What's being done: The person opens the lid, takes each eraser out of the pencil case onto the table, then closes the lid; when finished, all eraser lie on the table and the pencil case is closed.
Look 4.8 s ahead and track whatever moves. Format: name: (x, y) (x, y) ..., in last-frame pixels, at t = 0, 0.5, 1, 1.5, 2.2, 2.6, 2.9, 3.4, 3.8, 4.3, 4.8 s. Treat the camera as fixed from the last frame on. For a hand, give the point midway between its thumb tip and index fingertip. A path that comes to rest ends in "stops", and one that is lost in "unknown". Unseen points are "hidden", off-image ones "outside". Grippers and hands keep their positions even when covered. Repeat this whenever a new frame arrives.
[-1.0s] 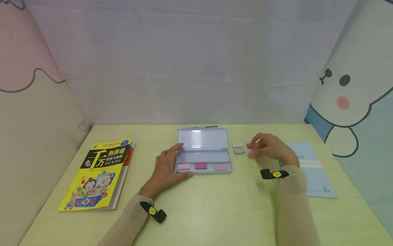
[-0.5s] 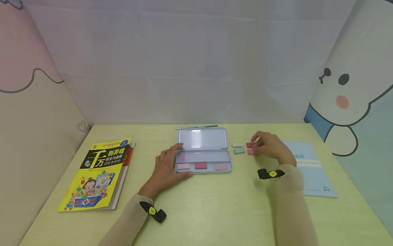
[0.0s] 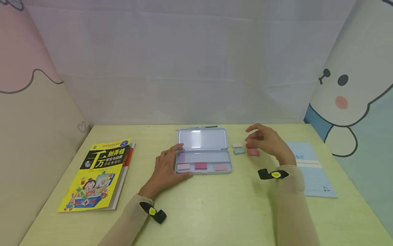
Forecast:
light pink eraser: (221, 167) (221, 167) (221, 167) (221, 167) (221, 168) (221, 168) (221, 168) (220, 168) (220, 167) (228, 159) (239, 156)
right hand: (245, 138) (227, 141) (210, 148) (215, 156) (217, 156) (217, 157) (215, 160) (213, 163) (213, 163) (224, 151) (235, 148)

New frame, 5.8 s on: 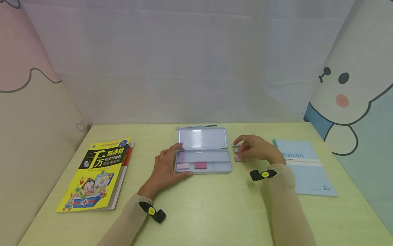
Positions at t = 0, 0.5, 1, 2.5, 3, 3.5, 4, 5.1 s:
right hand: (234, 152) (238, 148) (227, 148) (204, 159) (201, 160) (200, 162) (198, 162) (196, 161)

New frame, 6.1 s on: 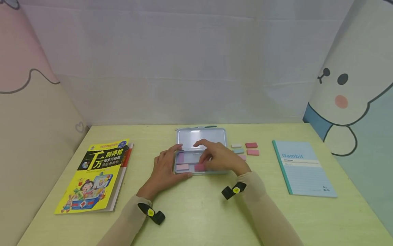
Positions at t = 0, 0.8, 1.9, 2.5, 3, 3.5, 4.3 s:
dark pink eraser: (200, 167) (217, 159) (254, 156) (255, 159) stops
right hand: (196, 157) (216, 149) (252, 149) (254, 151) (253, 152) (252, 151) (250, 151)

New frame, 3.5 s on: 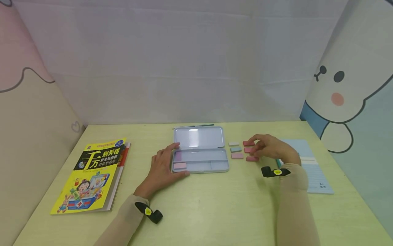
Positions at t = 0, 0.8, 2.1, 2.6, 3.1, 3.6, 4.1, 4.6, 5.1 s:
right hand: (250, 149) (247, 149) (231, 141) (213, 147) (199, 153) (190, 157) (186, 159) stops

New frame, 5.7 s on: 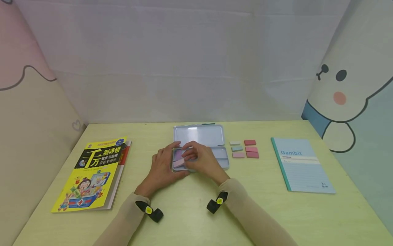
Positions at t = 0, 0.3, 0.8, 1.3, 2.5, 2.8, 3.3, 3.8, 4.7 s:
pale pink eraser: (179, 163) (178, 163) (180, 162) (190, 159) (216, 157) (224, 158) (237, 159) (240, 161) (240, 162)
right hand: (183, 156) (182, 155) (183, 154) (192, 150) (218, 150) (227, 151) (240, 156) (244, 159) (245, 153)

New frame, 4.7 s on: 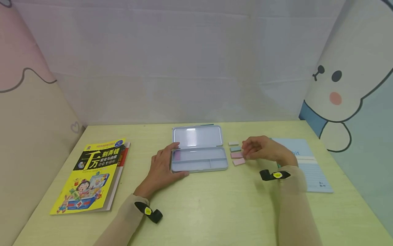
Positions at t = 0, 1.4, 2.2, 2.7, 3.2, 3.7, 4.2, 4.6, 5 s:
right hand: (243, 154) (234, 138) (212, 142) (195, 148) (184, 151) (181, 151) stops

